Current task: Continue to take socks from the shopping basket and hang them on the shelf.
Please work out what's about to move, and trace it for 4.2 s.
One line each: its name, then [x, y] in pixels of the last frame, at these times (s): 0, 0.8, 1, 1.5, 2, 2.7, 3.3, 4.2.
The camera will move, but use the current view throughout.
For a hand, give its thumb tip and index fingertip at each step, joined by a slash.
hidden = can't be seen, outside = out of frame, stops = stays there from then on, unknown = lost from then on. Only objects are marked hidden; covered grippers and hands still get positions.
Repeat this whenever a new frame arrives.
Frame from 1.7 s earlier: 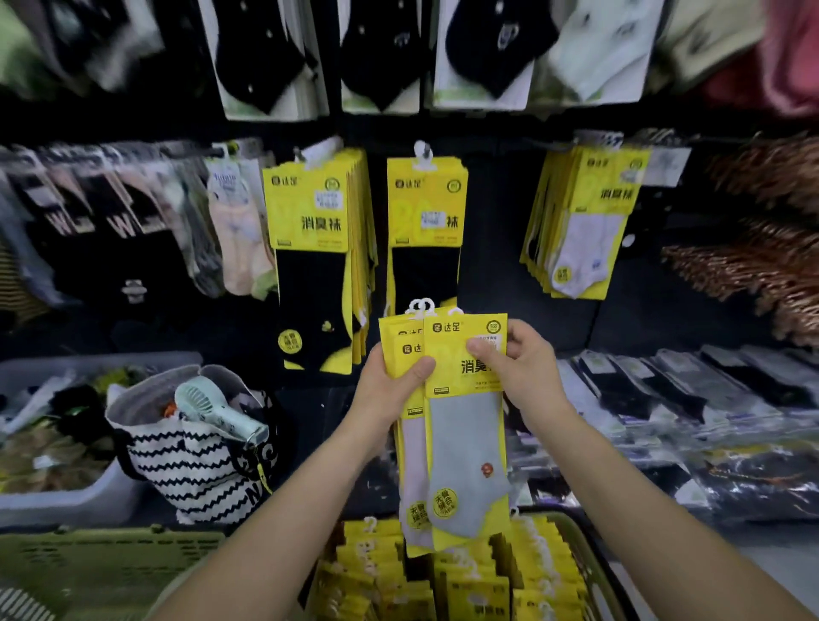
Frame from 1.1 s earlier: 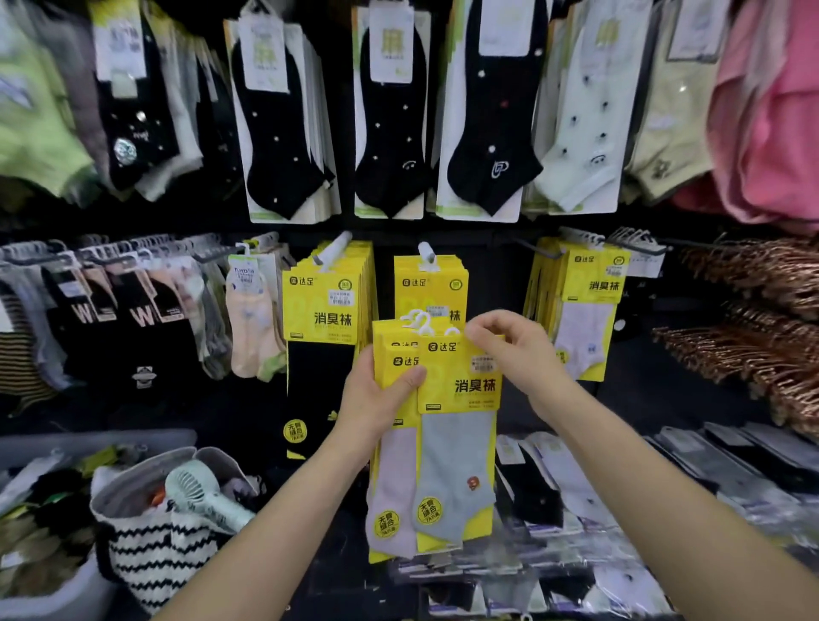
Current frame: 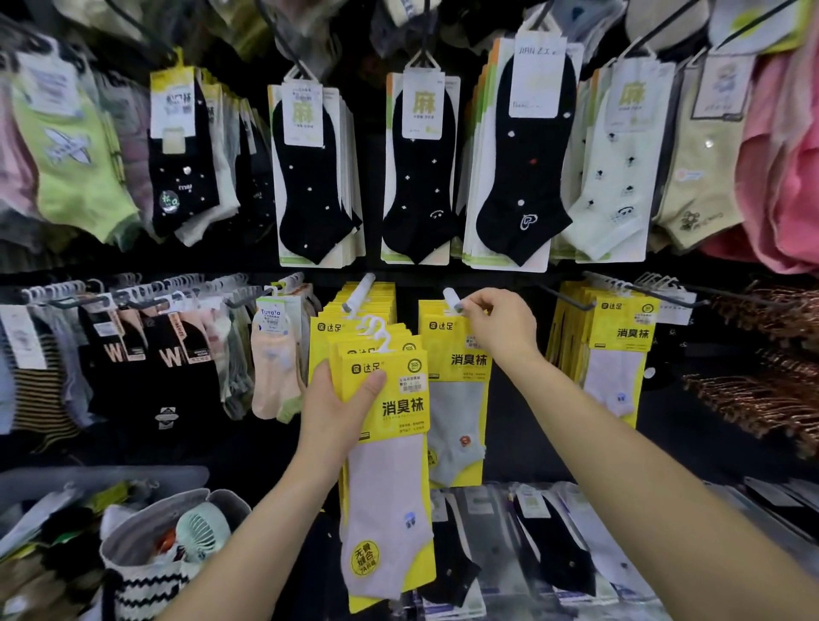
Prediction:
lilac socks on yellow card: [386, 471] [463, 466] [475, 435] [456, 407] hidden hidden hidden hidden
light gray socks on yellow card: hidden [412, 457] [401, 449] [380, 444] [460, 450] [459, 410] hidden hidden
lilac socks on yellow card: hidden hidden hidden hidden hidden [373, 435] [446, 445] [459, 409]
left hand: [381, 368]/[366, 353] [415, 361]/[414, 352] [375, 359]/[372, 346] [354, 357]/[355, 341] [434, 355]/[433, 344] [345, 347]/[354, 341] [432, 352]/[433, 347] [370, 353]/[377, 347]
right hand: [464, 297]/[459, 305] [478, 350]/[485, 356] [495, 328]/[496, 338] [467, 321]/[474, 329] [469, 342]/[481, 345] [472, 323]/[476, 329] [462, 341]/[473, 350] [477, 327]/[487, 334]

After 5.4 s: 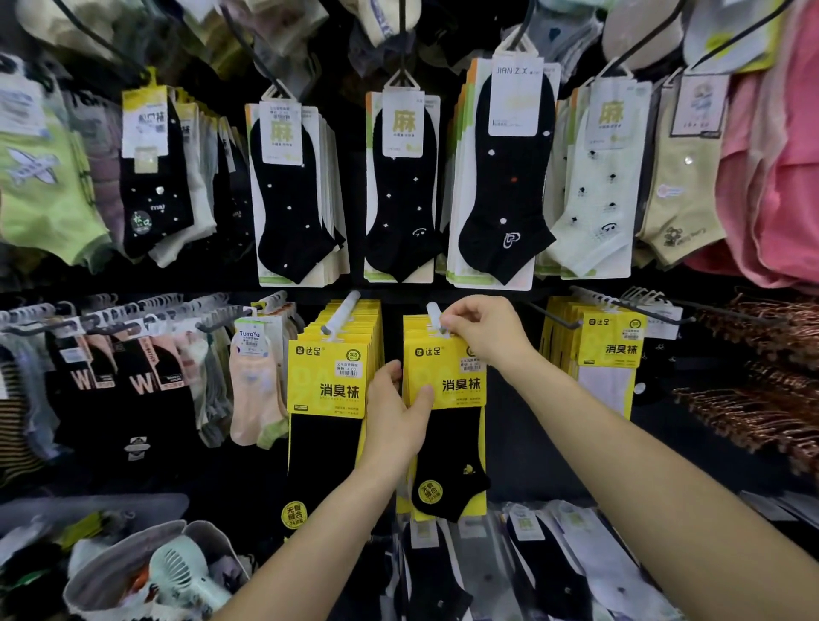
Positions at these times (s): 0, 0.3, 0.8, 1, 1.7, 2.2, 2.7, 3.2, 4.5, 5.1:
black socks on yellow card: [445, 425] [443, 427] [439, 425] [439, 430] [424, 416] stops
pale blue-white socks on yellow card: hidden hidden hidden hidden outside outside outside outside [534, 617] [524, 576]
lilac socks on yellow card: hidden hidden hidden hidden hidden hidden hidden hidden outside [463, 588]
left hand: [428, 381]/[398, 357] [438, 355]/[412, 332] [435, 371]/[420, 344] [433, 385]/[419, 363] outside outside outside outside [487, 535]/[467, 494] [444, 490]/[453, 476]
right hand: [441, 315]/[439, 319] [453, 339]/[467, 315] [452, 368]/[462, 343] [458, 387]/[473, 361] outside outside outside outside [502, 512]/[521, 500] [498, 462]/[507, 458]

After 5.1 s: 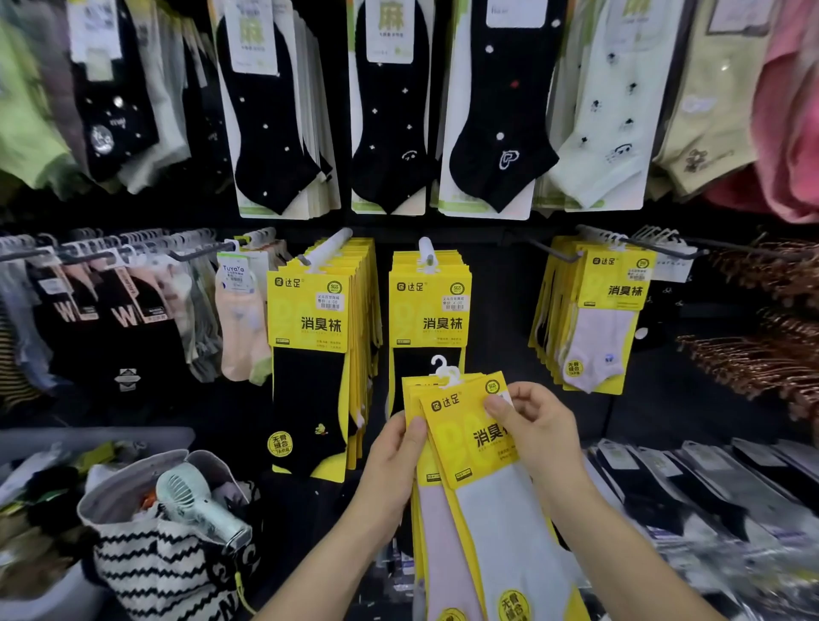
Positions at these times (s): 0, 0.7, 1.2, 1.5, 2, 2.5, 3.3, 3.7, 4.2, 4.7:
pale blue-white socks on yellow card: [496, 502] [507, 498] [517, 504] [497, 497] [460, 389] [431, 372] hidden hidden hidden hidden
lilac socks on yellow card: [440, 512] [450, 517] [433, 507] [424, 498] [343, 436] [334, 439] [440, 425] [439, 386] [438, 364] hidden
heather gray socks on yellow card: hidden hidden hidden hidden hidden hidden [380, 421] [329, 425] [372, 418] [430, 421]
left hand: [425, 423]/[438, 411] [473, 478]/[459, 406] [441, 434]/[438, 387] [435, 426]/[428, 387] [330, 385]/[319, 356] [319, 387]/[313, 355] [373, 339]/[378, 322] [299, 344]/[300, 323] [342, 336]/[348, 324] [387, 331]/[393, 324]
right hand: [483, 398]/[493, 394] [496, 389]/[494, 394] [493, 388]/[491, 395] [478, 382]/[476, 391] [480, 292]/[479, 299] [455, 295]/[460, 307] [459, 320]/[465, 323] [452, 297]/[456, 307] [446, 296]/[459, 307] [436, 324]/[450, 324]

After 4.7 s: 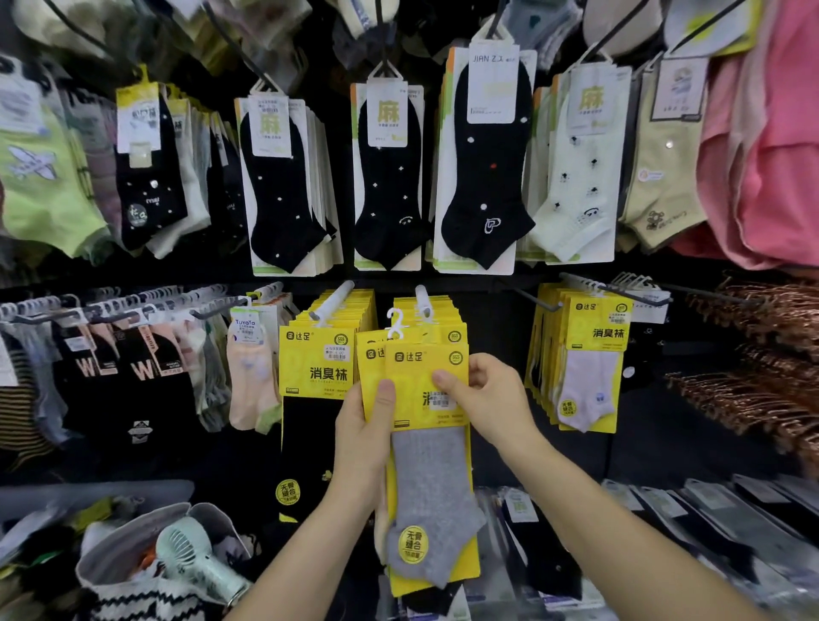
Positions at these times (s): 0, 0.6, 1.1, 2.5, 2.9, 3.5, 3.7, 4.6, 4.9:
heather gray socks on yellow card: [431, 464] [441, 425] [461, 427] hidden hidden hidden hidden hidden hidden
cream socks on yellow card: [380, 480] [342, 446] [409, 456] [460, 431] hidden hidden hidden hidden hidden
light gray socks on yellow card: hidden hidden hidden [409, 462] [435, 434] [434, 418] stops
left hand: [390, 380]/[395, 372] [305, 376]/[321, 368] [391, 380]/[396, 381] [392, 396]/[403, 398] [408, 382]/[401, 367] [424, 342]/[421, 322] [402, 328]/[420, 321] [395, 308]/[413, 328] [387, 314]/[423, 330]
right hand: [434, 371]/[446, 370] [452, 339]/[452, 350] [430, 363]/[448, 363] [435, 359]/[439, 355] [455, 328]/[457, 330] [437, 363]/[439, 337] [445, 353]/[441, 331] [459, 308]/[439, 321] [469, 314]/[442, 323]

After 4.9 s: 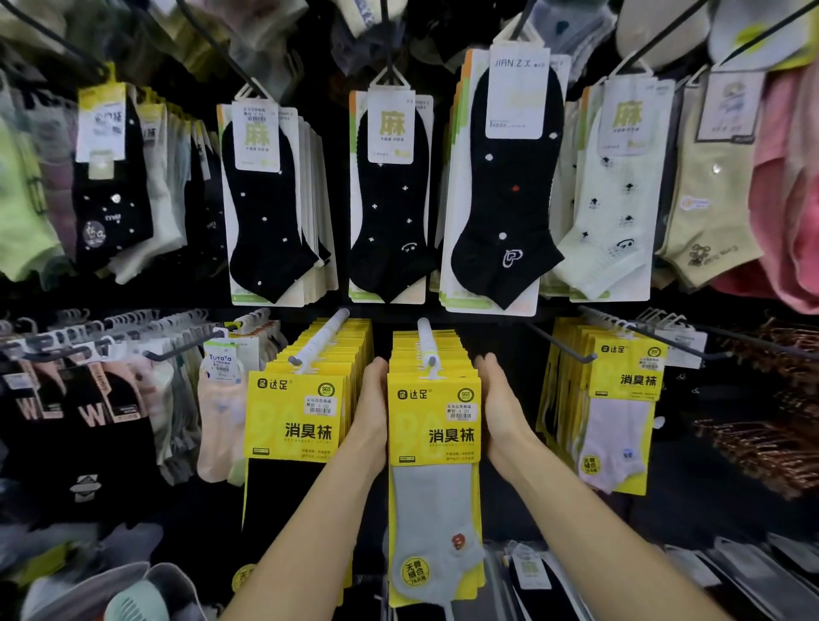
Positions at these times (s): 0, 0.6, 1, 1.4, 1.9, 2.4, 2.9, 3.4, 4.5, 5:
light gray socks on yellow card: [435, 487] [427, 469] [431, 483] [431, 483] [431, 483] [431, 483] [431, 483] [431, 483] hidden hidden
black socks on yellow card: hidden hidden hidden outside outside outside outside outside [484, 518] [449, 483]
white butterfly socks on yellow card: hidden hidden hidden hidden hidden hidden hidden outside [359, 534] [369, 548]
left hand: [385, 356]/[427, 377] [385, 369]/[420, 378] [404, 564]/[389, 521] outside outside outside outside outside [330, 425]/[325, 412] [352, 426]/[344, 422]
right hand: [481, 358]/[449, 366] [460, 390]/[454, 371] [472, 595]/[485, 530] outside outside outside outside outside [479, 388]/[482, 392] [445, 384]/[453, 396]

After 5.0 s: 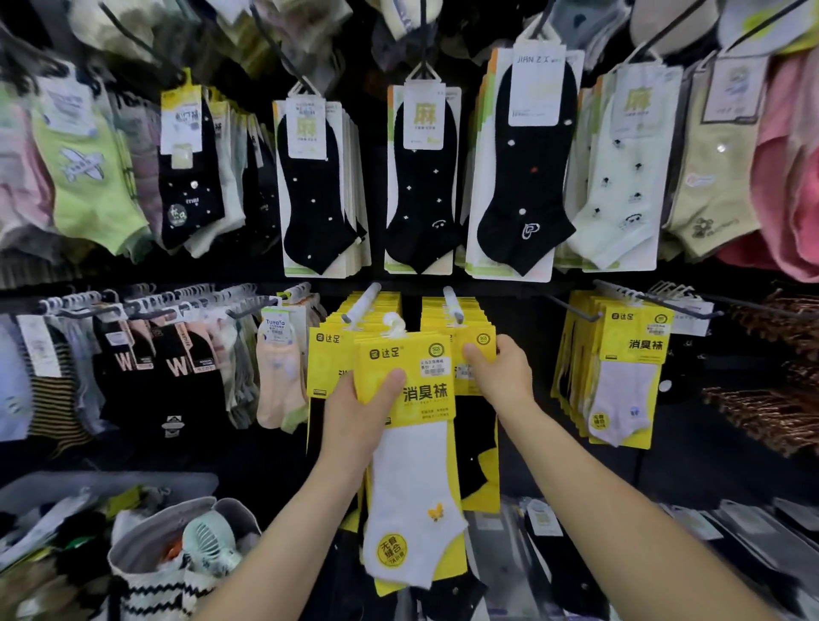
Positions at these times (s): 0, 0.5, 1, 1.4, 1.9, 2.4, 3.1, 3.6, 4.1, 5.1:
white butterfly socks on yellow card: [412, 461] [454, 468] [476, 431] [460, 419] hidden hidden hidden hidden hidden hidden
white butterfly socks on yellow card: hidden hidden [385, 437] [388, 447] [461, 471] [466, 430] [491, 436] hidden hidden hidden
black socks on yellow card: hidden hidden hidden hidden [410, 485] [370, 437] [440, 455] [492, 449] [465, 427] hidden
black socks on yellow card: hidden hidden hidden hidden hidden hidden hidden [426, 443] [376, 446] [466, 434]
left hand: [396, 369]/[389, 365] [440, 372]/[429, 367] [358, 356]/[365, 350] [364, 361]/[373, 354] [426, 372]/[434, 373] [340, 354]/[359, 360] [422, 368]/[434, 374] [406, 363]/[419, 368] [345, 370]/[359, 363] [433, 374]/[417, 354]
right hand: [470, 342]/[477, 353] [467, 366]/[477, 370] [488, 342]/[492, 347] [470, 349]/[480, 356] [476, 369]/[487, 379] [482, 348]/[483, 356] [480, 362]/[491, 376] [510, 358]/[515, 364] [479, 341]/[482, 348] [487, 344]/[483, 368]

